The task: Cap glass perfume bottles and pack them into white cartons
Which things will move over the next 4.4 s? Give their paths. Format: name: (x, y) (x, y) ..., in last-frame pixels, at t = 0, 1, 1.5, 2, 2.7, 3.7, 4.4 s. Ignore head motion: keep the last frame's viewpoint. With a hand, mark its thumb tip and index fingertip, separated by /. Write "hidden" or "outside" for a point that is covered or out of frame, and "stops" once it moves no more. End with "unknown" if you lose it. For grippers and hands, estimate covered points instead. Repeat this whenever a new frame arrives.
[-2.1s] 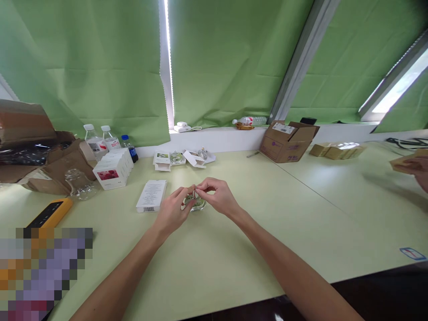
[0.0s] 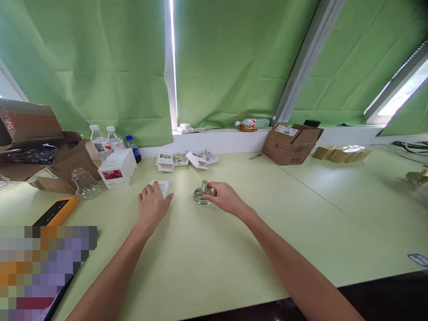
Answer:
clear glass perfume bottle: (203, 194) (212, 186) stops
white perfume carton: (159, 189) (170, 187) (177, 183) (185, 185) (190, 192) stops
left hand: (170, 194)/(157, 185) (172, 197)/(162, 180) (182, 197)/(168, 173) (189, 200)/(177, 176) (191, 195)/(181, 177) (188, 192)/(186, 179) (187, 192)/(185, 187)
right hand: (204, 195)/(208, 196) (214, 183)/(216, 179) (209, 183)/(206, 186) (203, 191)/(197, 186) (206, 186)/(202, 177) (207, 186)/(203, 175) (207, 186)/(203, 181)

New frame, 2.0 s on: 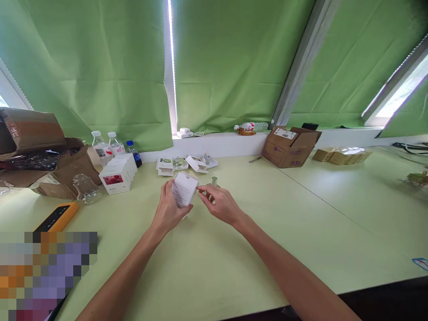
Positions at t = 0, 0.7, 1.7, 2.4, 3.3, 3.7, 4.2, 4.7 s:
white perfume carton: (185, 190) (189, 196) stops
left hand: (189, 205)/(177, 181) (191, 199)/(181, 182) (188, 196)/(185, 184) (186, 196)/(185, 191) (187, 197)/(185, 195) (186, 193)/(186, 194) (187, 193)/(182, 182) (187, 193)/(182, 181)
right hand: (202, 196)/(197, 191) (206, 191)/(201, 182) (206, 190)/(202, 180) (206, 190)/(202, 185) (205, 191)/(200, 193) (203, 192)/(198, 190) (204, 192)/(200, 181) (203, 191)/(201, 188)

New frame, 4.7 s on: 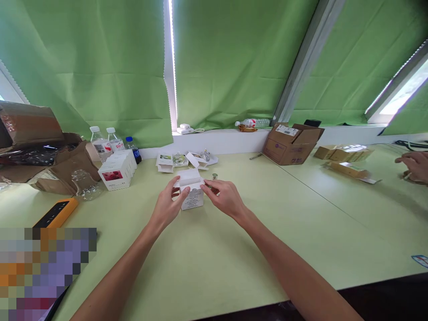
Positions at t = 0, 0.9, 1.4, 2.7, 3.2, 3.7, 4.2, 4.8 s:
clear glass perfume bottle: (214, 185) (214, 185) (214, 185) (211, 186) (215, 180) (213, 176) (199, 187) (195, 192)
white perfume carton: (191, 191) (191, 191) (190, 191) (191, 187) (187, 183) (188, 183) (184, 187) (183, 190)
left hand: (188, 189)/(182, 177) (190, 194)/(175, 174) (190, 195)/(187, 187) (187, 200)/(186, 193) (178, 195)/(178, 186) (179, 194)/(179, 186) (182, 194)/(180, 186) (186, 197)/(183, 186)
right hand: (204, 188)/(202, 184) (209, 183)/(207, 191) (214, 180)/(216, 192) (212, 190)/(214, 186) (213, 183)/(217, 179) (210, 181)/(213, 172) (204, 193)/(199, 183) (203, 196)/(197, 187)

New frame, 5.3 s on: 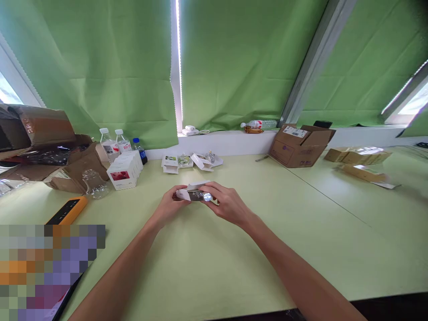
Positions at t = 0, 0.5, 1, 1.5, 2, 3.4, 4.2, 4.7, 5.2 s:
clear glass perfume bottle: (199, 195) (197, 197) (196, 199) (195, 198) (191, 196) (191, 194) hidden hidden hidden
white perfume carton: (189, 193) (189, 193) (190, 194) (190, 195) (191, 196) (193, 192) (195, 192) stops
right hand: (205, 200)/(200, 191) (205, 202)/(198, 193) (203, 205)/(195, 196) (202, 206)/(196, 198) (201, 206)/(196, 202) (205, 198)/(203, 195) (208, 194)/(208, 198) (210, 191)/(205, 182) (209, 192)/(202, 187)

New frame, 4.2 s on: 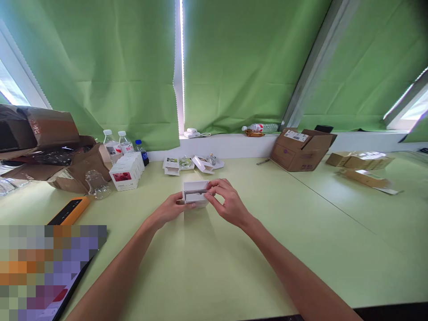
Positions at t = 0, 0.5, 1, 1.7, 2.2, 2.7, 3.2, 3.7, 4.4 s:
left hand: (196, 205)/(199, 196) (194, 193)/(197, 191) (195, 190)/(197, 191) (192, 191)/(196, 193) (193, 190)/(195, 193) (191, 191)/(186, 191) (194, 192)/(192, 190) (190, 191)/(186, 182) (199, 196)/(196, 189)
right hand: (209, 197)/(209, 200) (211, 194)/(206, 184) (210, 194)/(203, 190) (207, 197)/(202, 192) (208, 197)/(205, 179) (206, 197)/(211, 181) (207, 196)/(205, 186) (209, 193)/(204, 193) (206, 196)/(203, 187)

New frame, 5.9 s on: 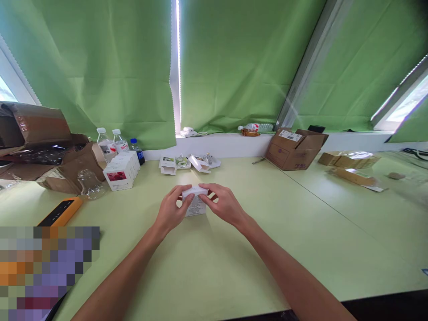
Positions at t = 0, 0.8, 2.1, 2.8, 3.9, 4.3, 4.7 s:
left hand: (192, 196)/(194, 189) (190, 193)/(195, 189) (190, 193)/(194, 188) (189, 193)/(194, 188) (189, 193)/(195, 191) (185, 200)/(196, 193) (201, 211)/(205, 193)
right hand: (202, 197)/(198, 186) (203, 195)/(198, 187) (204, 192)/(199, 186) (206, 190)/(199, 186) (204, 193)/(197, 186) (206, 190)/(202, 184) (207, 188)/(203, 184)

